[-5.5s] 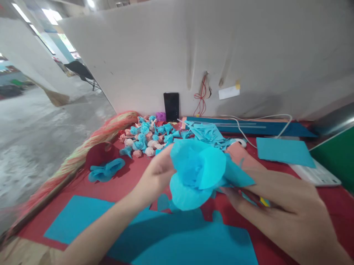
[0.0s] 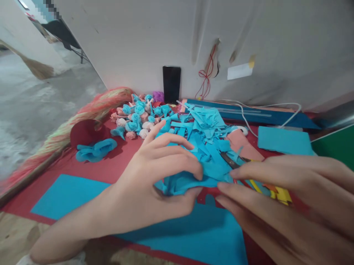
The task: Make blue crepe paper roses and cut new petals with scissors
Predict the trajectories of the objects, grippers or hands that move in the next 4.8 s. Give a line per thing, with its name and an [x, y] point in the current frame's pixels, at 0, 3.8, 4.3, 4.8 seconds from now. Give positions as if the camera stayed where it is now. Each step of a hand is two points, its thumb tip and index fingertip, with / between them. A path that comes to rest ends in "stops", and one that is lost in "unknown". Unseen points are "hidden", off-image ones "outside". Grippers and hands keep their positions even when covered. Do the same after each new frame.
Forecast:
right hand: [252, 197]/[227, 204] [232, 200]/[214, 195] unknown

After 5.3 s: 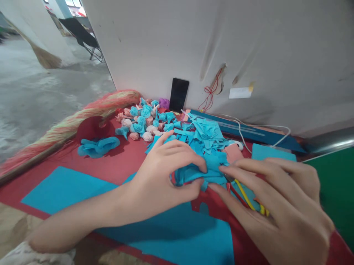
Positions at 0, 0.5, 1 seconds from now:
blue crepe paper rose: [196, 174] [187, 173] [189, 168]
left hand: [197, 177]/[203, 176] [194, 172]/[200, 174] [202, 171]/[208, 179]

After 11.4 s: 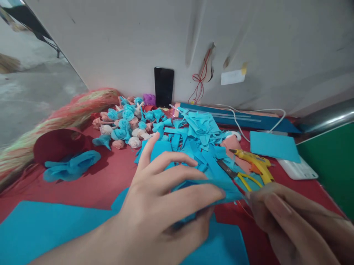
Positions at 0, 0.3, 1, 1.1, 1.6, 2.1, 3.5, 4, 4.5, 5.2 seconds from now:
blue crepe paper rose: [202, 195] [204, 197] [203, 204] [202, 204] [200, 205] [206, 205] [216, 235] [222, 234] [207, 222] [195, 185]
left hand: [206, 198]/[221, 202] [205, 198]/[221, 205] [205, 209]/[222, 180] [208, 210]/[222, 188] [211, 210]/[221, 204] [210, 208]/[221, 197] [211, 193]/[228, 209] [178, 203]/[237, 207] [195, 176]/[221, 184] [198, 188]/[206, 188]

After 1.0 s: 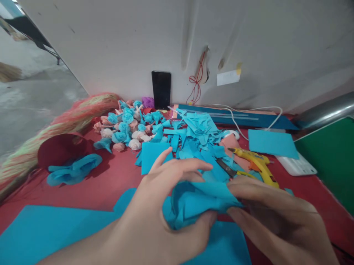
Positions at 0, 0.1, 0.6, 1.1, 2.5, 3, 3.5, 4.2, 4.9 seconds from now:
blue crepe paper rose: [198, 199] [198, 199] [196, 199] [202, 199] [210, 226] [216, 225] [203, 215] [191, 181] [191, 190]
left hand: [201, 204]/[215, 176] [204, 205]/[215, 183] [206, 204]/[214, 197] [205, 202]/[215, 192] [205, 188]/[221, 202] [175, 199]/[228, 199] [191, 173]/[215, 180] [194, 185]/[201, 184] [197, 191]/[206, 191]
right hand: [221, 209]/[222, 198] [222, 207]/[224, 196] [226, 200]/[223, 194] [227, 202]/[228, 193] [226, 194]/[227, 195] [230, 180]/[224, 185] [225, 183]/[218, 190] [223, 193]/[218, 188] [241, 202]/[232, 195]

